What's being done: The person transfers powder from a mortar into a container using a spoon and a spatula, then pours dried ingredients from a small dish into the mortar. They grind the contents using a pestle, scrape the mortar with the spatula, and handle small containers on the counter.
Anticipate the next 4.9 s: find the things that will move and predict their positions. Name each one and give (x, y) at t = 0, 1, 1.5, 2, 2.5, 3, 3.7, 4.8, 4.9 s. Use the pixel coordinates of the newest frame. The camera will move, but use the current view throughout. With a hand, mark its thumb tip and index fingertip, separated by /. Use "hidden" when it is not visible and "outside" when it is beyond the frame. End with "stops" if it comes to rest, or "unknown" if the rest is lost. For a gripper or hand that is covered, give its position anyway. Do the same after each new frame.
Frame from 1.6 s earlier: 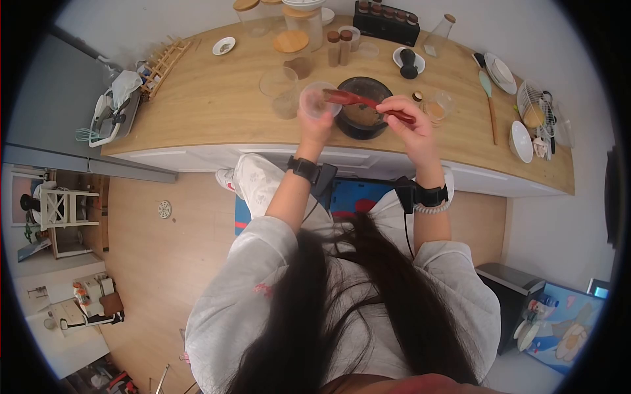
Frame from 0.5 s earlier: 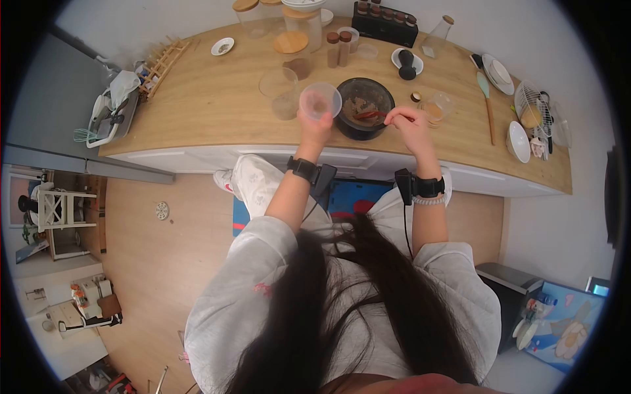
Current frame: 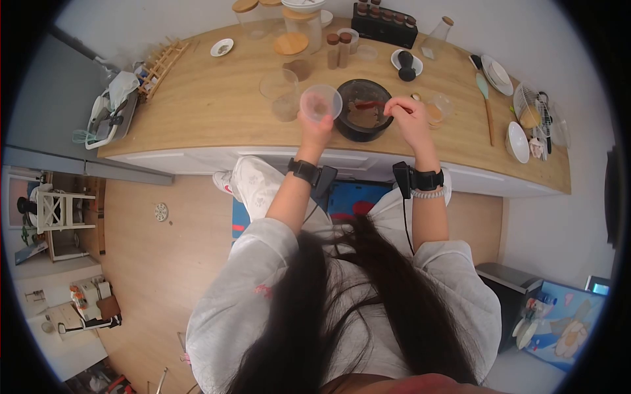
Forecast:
reddish-brown wooden spoon: (381, 105) (374, 100) (392, 98) (390, 102) (373, 106) (376, 99) (376, 99) (380, 100) (366, 91)
right hand: (389, 111)/(385, 115) (382, 112)/(379, 111) (396, 101)/(394, 98) (397, 100)/(398, 100) (375, 100)/(374, 102) (378, 95)/(375, 97) (382, 96)/(378, 98) (378, 84)/(380, 94) (358, 85)/(365, 93)

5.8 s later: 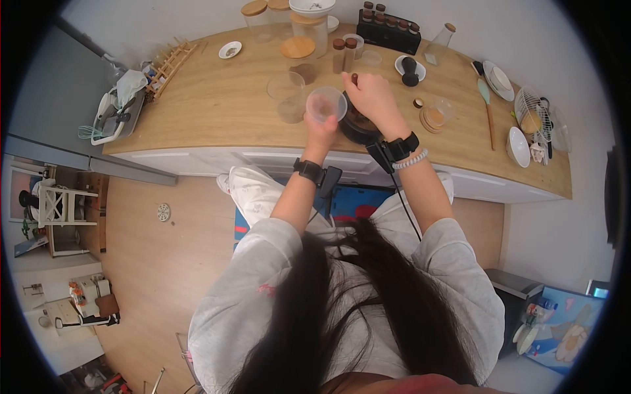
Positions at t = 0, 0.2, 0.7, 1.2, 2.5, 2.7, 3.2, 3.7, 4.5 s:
reddish-brown wooden spoon: (354, 81) (350, 80) (338, 80) (333, 79) (344, 82) (349, 86) (357, 95) (363, 105) (372, 115)
right hand: (345, 76)/(354, 88) (341, 75)/(350, 88) (328, 77)/(338, 85) (321, 77)/(335, 85) (331, 77)/(341, 86) (335, 81)/(343, 90) (341, 87)/(355, 97) (354, 91)/(364, 103) (376, 101)/(379, 113)

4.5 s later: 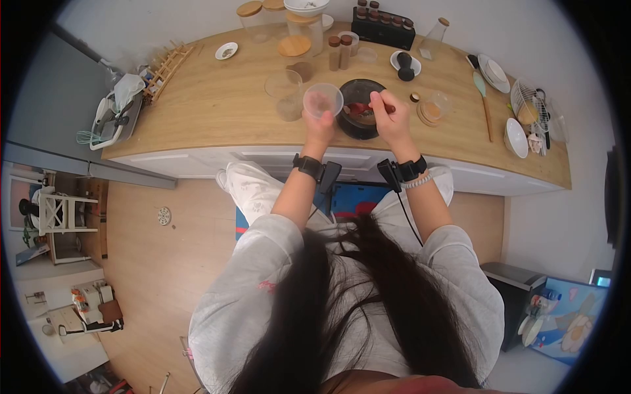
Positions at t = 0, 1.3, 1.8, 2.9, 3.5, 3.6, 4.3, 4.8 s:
translucent plastic funnel on a small spice bottle: (322, 101) (323, 101) (324, 101) (321, 98) (335, 99) (334, 97) (320, 98) (324, 96)
reddish-brown wooden spoon: (370, 108) (379, 121) (372, 106) (373, 76) (373, 82) (373, 82) (374, 85) (375, 87)
left hand: (329, 114)/(320, 92) (329, 114)/(319, 92) (339, 113)/(321, 91) (326, 107)/(316, 90) (342, 109)/(334, 94) (341, 107)/(334, 92) (320, 106)/(318, 90) (329, 102)/(325, 88)
right hand: (373, 95)/(376, 107) (403, 115)/(390, 121) (399, 105)/(387, 109) (399, 82)/(386, 81) (399, 84)/(385, 84) (399, 84)/(385, 85) (396, 87)/(384, 86) (393, 87)/(382, 88)

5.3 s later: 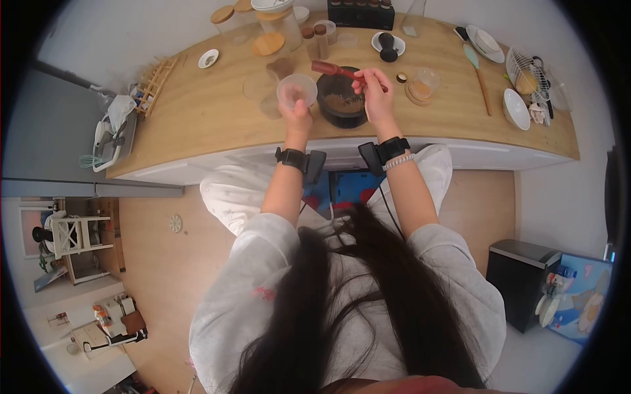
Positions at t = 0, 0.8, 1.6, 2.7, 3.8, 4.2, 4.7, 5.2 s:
translucent plastic funnel on a small spice bottle: (297, 93) (296, 93) (305, 96) (267, 103) (308, 115) (317, 115) (283, 109) (310, 119)
left hand: (299, 101)/(297, 85) (300, 103)/(295, 86) (313, 103)/(300, 87) (242, 116)/(271, 88) (316, 140)/(305, 96) (322, 137)/(310, 97) (292, 133)/(300, 100) (301, 142)/(314, 108)

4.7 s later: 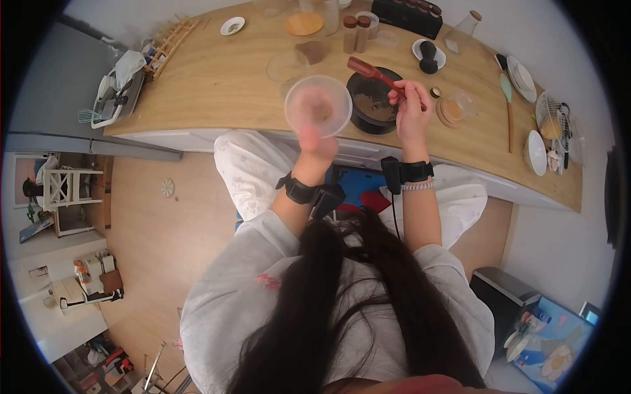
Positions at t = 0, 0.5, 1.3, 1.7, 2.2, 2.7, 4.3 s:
translucent plastic funnel on a small spice bottle: (318, 108) (349, 129) (321, 118) (325, 115) (318, 98) (325, 102) (320, 96)
left hand: (326, 142)/(337, 100) (336, 158)/(352, 114) (328, 148)/(336, 109) (319, 133)/(328, 101) (314, 110)/(322, 91) (323, 113)/(327, 93) (317, 106)/(324, 94)

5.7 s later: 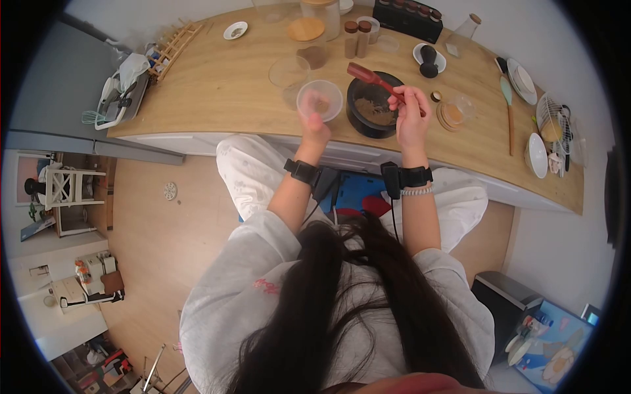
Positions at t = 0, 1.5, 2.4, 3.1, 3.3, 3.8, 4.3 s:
translucent plastic funnel on a small spice bottle: (319, 102) (333, 112) (316, 105) stops
reddish-brown wooden spoon: (383, 84) (383, 82) (384, 84) (387, 83) (393, 84) (416, 94) (385, 87)
left hand: (312, 114)/(322, 100) (339, 127)/(333, 99) (316, 119)/(320, 101) stops
right hand: (410, 90)/(398, 89) (410, 90)/(399, 89) (410, 89)/(399, 89) (415, 90)/(402, 89) (418, 88)/(407, 87) (428, 91)/(425, 90) (374, 80)/(378, 86)

